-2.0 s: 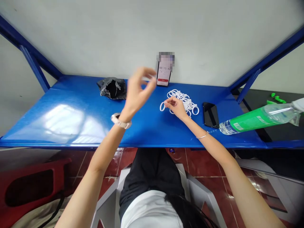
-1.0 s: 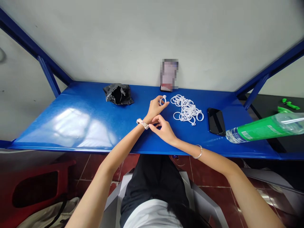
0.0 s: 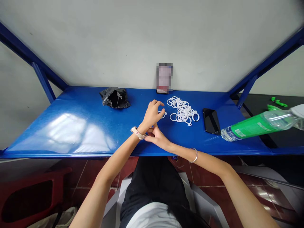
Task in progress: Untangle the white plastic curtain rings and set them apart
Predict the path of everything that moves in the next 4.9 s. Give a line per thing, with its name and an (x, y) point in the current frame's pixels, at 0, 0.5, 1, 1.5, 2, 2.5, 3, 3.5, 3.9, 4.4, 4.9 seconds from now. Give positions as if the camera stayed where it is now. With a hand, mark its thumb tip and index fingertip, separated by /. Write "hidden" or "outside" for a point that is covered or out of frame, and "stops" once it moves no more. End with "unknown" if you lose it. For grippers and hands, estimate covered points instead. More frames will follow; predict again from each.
white plastic curtain ring: (163, 115) (163, 115) (162, 115) (157, 111) stops
white wristwatch: (138, 133) (168, 136) (215, 104) (210, 108) (214, 107) stops
left hand: (163, 108)/(165, 107) (177, 146)/(184, 145) (163, 118)/(162, 115) (162, 112)/(159, 114) (161, 106)/(159, 110) (159, 104)/(157, 108) (163, 116)/(162, 108) (163, 117)/(161, 111) (163, 117)/(162, 111) (164, 118)/(161, 113) (161, 116)/(162, 109)
right hand: (143, 139)/(147, 126) (177, 137)/(184, 134) (216, 107)/(216, 105) (207, 109)/(207, 107) (167, 111)/(163, 106) (162, 112)/(161, 111) (163, 110)/(162, 110) (163, 110)/(163, 111) stops

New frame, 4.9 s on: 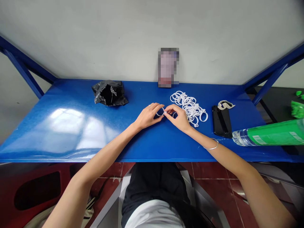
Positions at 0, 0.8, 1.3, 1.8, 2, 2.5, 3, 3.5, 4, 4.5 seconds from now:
right hand: (164, 112)/(165, 112) (165, 110)/(167, 112) (165, 109)/(164, 109) (168, 109)/(167, 109) (169, 110)/(166, 109) (167, 110)/(167, 109) (166, 110)/(165, 110) (167, 111)/(165, 111) (168, 109)/(167, 110) (170, 107)/(171, 110)

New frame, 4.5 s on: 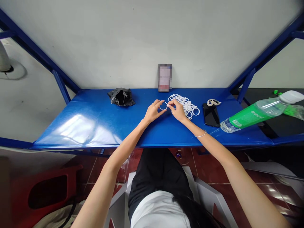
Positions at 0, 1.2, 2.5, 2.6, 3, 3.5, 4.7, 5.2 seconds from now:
right hand: (168, 104)/(168, 106) (168, 104)/(166, 104) (168, 104)/(167, 105) (168, 104)/(167, 106) (168, 104)/(167, 106) (167, 105)/(165, 105) (164, 109)/(163, 99) (164, 110)/(165, 101)

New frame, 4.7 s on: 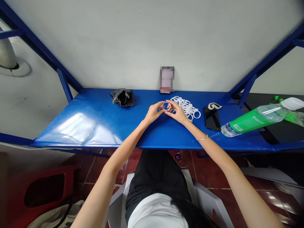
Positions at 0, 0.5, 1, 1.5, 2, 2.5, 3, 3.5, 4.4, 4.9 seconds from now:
white plastic curtain ring: (166, 106) (168, 107) (168, 107) (169, 108) (169, 108) (166, 109) (144, 99) stops
white plastic curtain ring: hidden hidden hidden hidden hidden hidden hidden hidden (176, 102) (168, 109)
left hand: (168, 110)/(166, 103) (168, 110)/(168, 103) (164, 109)/(165, 108) (164, 109)/(165, 109) (164, 109)/(165, 109) (162, 110)/(162, 111) (143, 102)/(143, 104) (144, 101)/(143, 101) (164, 109)/(166, 107) (170, 112)/(168, 103)
right hand: (165, 111)/(165, 101) (166, 112)/(166, 103) (166, 111)/(166, 103) (166, 111)/(166, 105) (166, 111)/(166, 105) (166, 111)/(164, 104) (170, 109)/(169, 103) (174, 107)/(173, 106) (178, 101)/(178, 98) (170, 107)/(169, 104)

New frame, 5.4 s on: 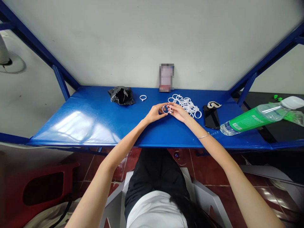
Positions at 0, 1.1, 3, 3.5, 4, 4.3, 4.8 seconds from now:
left hand: (169, 114)/(169, 104) (164, 109)/(163, 101) unknown

